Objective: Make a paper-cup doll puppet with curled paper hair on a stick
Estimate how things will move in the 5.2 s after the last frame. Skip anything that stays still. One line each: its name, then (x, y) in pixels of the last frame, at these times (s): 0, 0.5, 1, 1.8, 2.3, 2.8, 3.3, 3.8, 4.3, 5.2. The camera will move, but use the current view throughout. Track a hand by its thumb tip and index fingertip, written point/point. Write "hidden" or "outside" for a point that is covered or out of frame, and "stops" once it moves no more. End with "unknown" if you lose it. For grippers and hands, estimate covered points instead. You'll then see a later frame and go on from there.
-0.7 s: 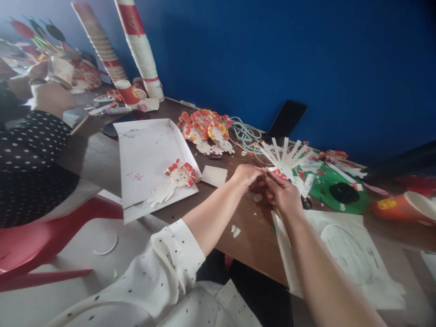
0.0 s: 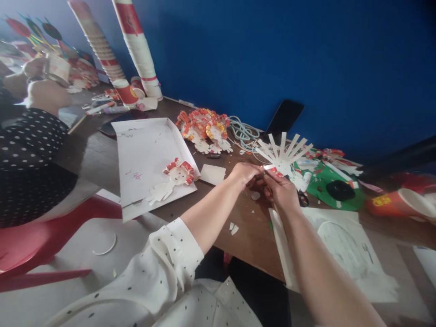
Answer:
right hand: (263, 174)/(260, 170) (263, 175)/(261, 184) (265, 174)/(259, 179) (264, 176)/(262, 180) (265, 175)/(262, 175) (263, 176)/(263, 169) (264, 176)/(262, 169) (264, 175)/(262, 179) stops

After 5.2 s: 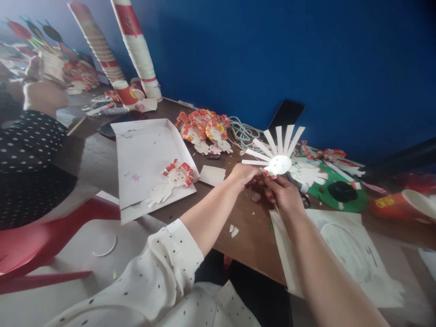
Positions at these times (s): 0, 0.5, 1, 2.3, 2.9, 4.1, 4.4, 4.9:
thin wooden stick: (277, 206) (279, 208) (281, 209) (283, 210) (281, 209) (283, 199) (296, 214) (271, 204)
right hand: (263, 178)/(263, 179) (264, 179)/(265, 179) (266, 179)/(266, 177) (269, 180)/(270, 181) (267, 179)/(269, 182) (270, 178)/(269, 170) (271, 186)/(269, 182) (260, 177)/(257, 171)

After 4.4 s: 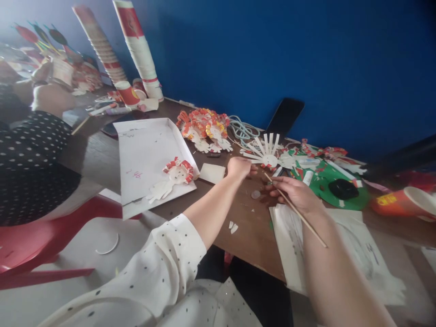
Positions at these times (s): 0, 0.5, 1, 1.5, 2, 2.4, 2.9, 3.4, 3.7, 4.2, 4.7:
thin wooden stick: (295, 210) (271, 200) (273, 201) (272, 200) (274, 198) (275, 199) (275, 199) (274, 199) (274, 200) (274, 198) (277, 200)
right hand: (270, 182)/(269, 178) (259, 174)/(257, 168) (260, 174)/(261, 168) (261, 175)/(261, 167) (261, 173)/(263, 164) (262, 173)/(263, 164) (262, 174)/(263, 163) (259, 174)/(260, 163) (259, 175)/(259, 164) (260, 174)/(259, 165) (263, 174)/(262, 165)

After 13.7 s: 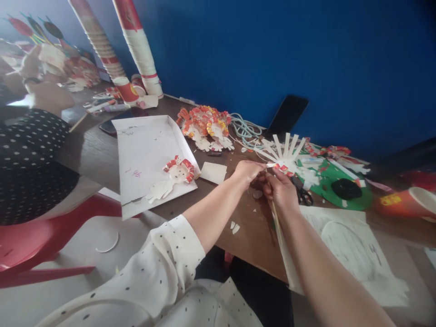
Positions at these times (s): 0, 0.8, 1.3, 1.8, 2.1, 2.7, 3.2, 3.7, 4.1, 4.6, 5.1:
paper-cup doll with strip hair: (285, 163) (281, 163) (282, 163) (281, 163) (281, 163) (282, 163) (281, 164) (279, 163) (279, 163) (281, 163) (274, 159)
thin wooden stick: (275, 206) (275, 208) (276, 206) (276, 207) (275, 206) (280, 206) (280, 207) (279, 206) (281, 205) (286, 205) (281, 202)
left hand: (266, 167)/(268, 168) (268, 165)/(266, 167) (269, 164)/(266, 168) (267, 168)/(269, 169) (266, 168)/(268, 169) (267, 167)/(267, 168) (270, 166)/(265, 167) (267, 167)/(262, 167) (269, 163)/(265, 168) (252, 152)/(251, 156) (258, 163)/(256, 160)
right hand: (264, 172)/(267, 168) (262, 173)/(263, 168) (264, 172)/(266, 174) (263, 171)/(266, 178) (263, 172)/(266, 176) (267, 174)/(267, 175) (267, 175)/(268, 174) (266, 176)/(267, 174) (267, 176)/(267, 173) (272, 178)/(272, 172) (266, 177)/(264, 171)

